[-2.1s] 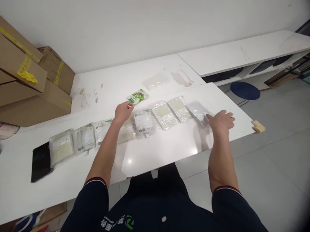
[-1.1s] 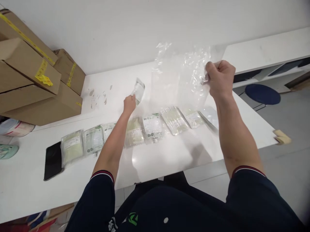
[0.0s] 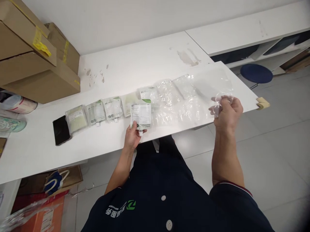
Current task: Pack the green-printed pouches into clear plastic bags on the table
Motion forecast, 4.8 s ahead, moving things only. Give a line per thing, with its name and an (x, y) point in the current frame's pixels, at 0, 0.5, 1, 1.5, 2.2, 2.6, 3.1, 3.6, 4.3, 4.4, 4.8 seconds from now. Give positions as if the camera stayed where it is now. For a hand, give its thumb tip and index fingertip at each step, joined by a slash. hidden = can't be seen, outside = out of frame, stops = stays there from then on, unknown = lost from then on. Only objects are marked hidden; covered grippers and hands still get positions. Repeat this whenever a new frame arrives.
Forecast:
green kiwi-print spout pouch: (141, 115) (145, 105) (174, 126) (177, 129) (176, 130) (176, 132) (175, 118) (176, 116) (173, 126) (177, 122) (177, 115)
clear plastic bag: (186, 102) (181, 117) (184, 117) (184, 114) (179, 113) (181, 113) (183, 108) (182, 107) (179, 118) (181, 117) (181, 114)
left hand: (136, 121)/(139, 117) (141, 118)/(143, 115) (164, 127)/(170, 124) (167, 142)/(172, 128) (164, 138)/(171, 127) (162, 133)/(171, 131) (170, 109)/(170, 104) (168, 108)/(169, 109) (164, 126)/(164, 124) (164, 119)/(164, 120) (167, 109)/(165, 102)
right hand: (217, 101)/(217, 100) (166, 127)/(165, 129) (176, 136)/(172, 135) (179, 141)/(177, 137) (182, 135)/(176, 138) (193, 144)/(198, 128) (188, 120)/(190, 122) (182, 125)/(183, 114) (191, 130)/(182, 123) (193, 125)/(186, 118) (189, 113)/(192, 108)

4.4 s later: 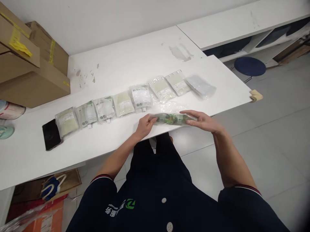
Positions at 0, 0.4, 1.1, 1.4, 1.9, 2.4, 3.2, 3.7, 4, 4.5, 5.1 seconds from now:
green kiwi-print spout pouch: (170, 119) (170, 112) (168, 125) (168, 125) (169, 123) (165, 124) (158, 106) (144, 92) (126, 88) stops
clear plastic bag: (170, 115) (171, 111) (169, 121) (170, 121) (169, 119) (165, 121) (157, 105) (146, 89) (110, 50) (102, 79) (134, 102)
silver-grey pouch: (201, 86) (201, 86) (201, 86) (201, 86) (201, 86) (201, 86) (201, 86) (201, 86) (201, 86) (193, 83) (184, 67)
clear plastic bag: (201, 88) (201, 88) (201, 88) (201, 88) (201, 88) (201, 88) (201, 88) (201, 88) (201, 88) (194, 85) (185, 65)
left hand: (156, 118)/(157, 118) (160, 107)/(158, 99) (161, 123)/(155, 124) (164, 115)/(159, 118) (169, 111)/(171, 106) (164, 112)/(164, 104) (153, 102)/(146, 96) (145, 108)/(146, 105) (120, 83)/(102, 68) (82, 69)/(80, 70) (117, 79)/(118, 85)
right hand: (185, 121)/(179, 115) (182, 109)/(185, 104) (184, 114)/(189, 109) (177, 117)/(184, 109) (177, 114)/(176, 108) (171, 113)/(171, 105) (172, 101)/(167, 103) (154, 73)/(153, 71) (103, 47)/(96, 32) (184, 83)/(193, 76) (200, 62)/(201, 63)

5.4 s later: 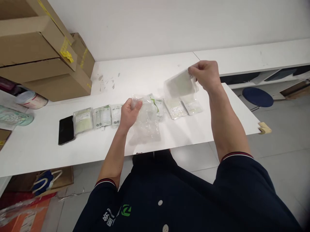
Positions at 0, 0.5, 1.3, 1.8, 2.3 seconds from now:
clear plastic bag: (145, 122) (144, 118) (138, 134) (148, 124) (127, 139)
long pale green labelled pouch: (192, 104) (192, 104) (189, 98) (183, 101) (181, 104)
silver-grey pouch: (180, 85) (142, 89) stops
clear plastic bag: (181, 82) (165, 67) (149, 116) (149, 114) (129, 129)
left hand: (142, 101)/(139, 106) (144, 104)/(142, 106) (137, 114)/(136, 118) (150, 107)/(139, 83) (117, 120)/(115, 114)
right hand: (189, 68)/(190, 72) (170, 43)/(169, 60) (185, 87)/(184, 88) (160, 71)/(159, 72) (165, 95)/(167, 95)

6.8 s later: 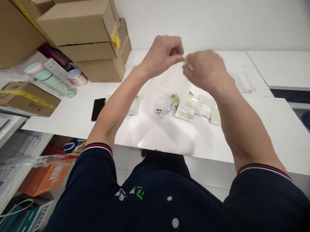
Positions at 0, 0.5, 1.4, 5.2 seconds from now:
green kiwi-print spout pouch: (133, 106) (130, 106) (134, 112) (149, 121)
left hand: (180, 58)/(181, 55) (131, 118)/(132, 110) (133, 128)/(136, 123) unknown
right hand: (185, 62)/(188, 67) (189, 74)/(191, 67) (138, 100)/(144, 103) (155, 128)/(147, 119)

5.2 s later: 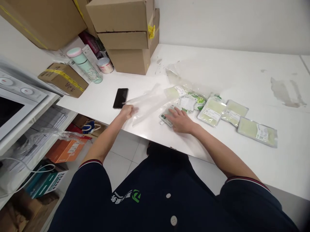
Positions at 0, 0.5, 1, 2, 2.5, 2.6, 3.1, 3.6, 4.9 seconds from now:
green kiwi-print spout pouch: (170, 117) (170, 117) (207, 114) (173, 113) (158, 123) (159, 122) (158, 122) (158, 123) (159, 115)
clear plastic bag: hidden (153, 101) (155, 104) (149, 109) stops
right hand: (173, 124)/(166, 114) (166, 124)/(162, 122) (220, 109)/(218, 108) (182, 112)/(185, 112) (171, 124)/(169, 117) (164, 128)/(161, 119) (162, 128)/(159, 118) (168, 130)/(161, 122) (168, 120)/(163, 112)

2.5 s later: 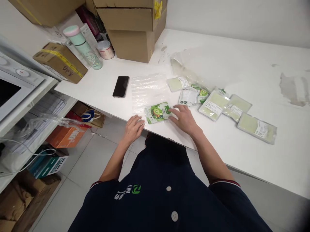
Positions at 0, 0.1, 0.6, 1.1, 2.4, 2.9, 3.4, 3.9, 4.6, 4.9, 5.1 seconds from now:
green kiwi-print spout pouch: (158, 113) (158, 112) (158, 112) (157, 113) (159, 105) (153, 104) (154, 103) (153, 114) (157, 116) (156, 113) (155, 112)
clear plastic bag: (149, 98) (149, 97) (149, 97) (148, 97) (150, 96) (150, 103) (148, 101) (153, 108) (154, 109) (155, 107) (155, 111)
left hand: (144, 125)/(145, 122) (147, 125)/(148, 121) (147, 125)/(148, 122) (144, 122)/(147, 120) (145, 112)/(152, 105) (140, 98)/(141, 93) (150, 111)/(153, 104) (148, 100)/(142, 99) (156, 104)/(155, 99) (155, 102)/(153, 92) (155, 102)/(152, 95)
right hand: (170, 115)/(169, 108) (164, 118)/(161, 109) (161, 118)/(159, 109) (167, 120)/(160, 112) (168, 111)/(163, 102) (163, 101)/(165, 103) (158, 99)/(160, 95) (156, 105)/(157, 106) (161, 103)/(160, 95) (162, 101)/(159, 93) (161, 103)/(159, 99)

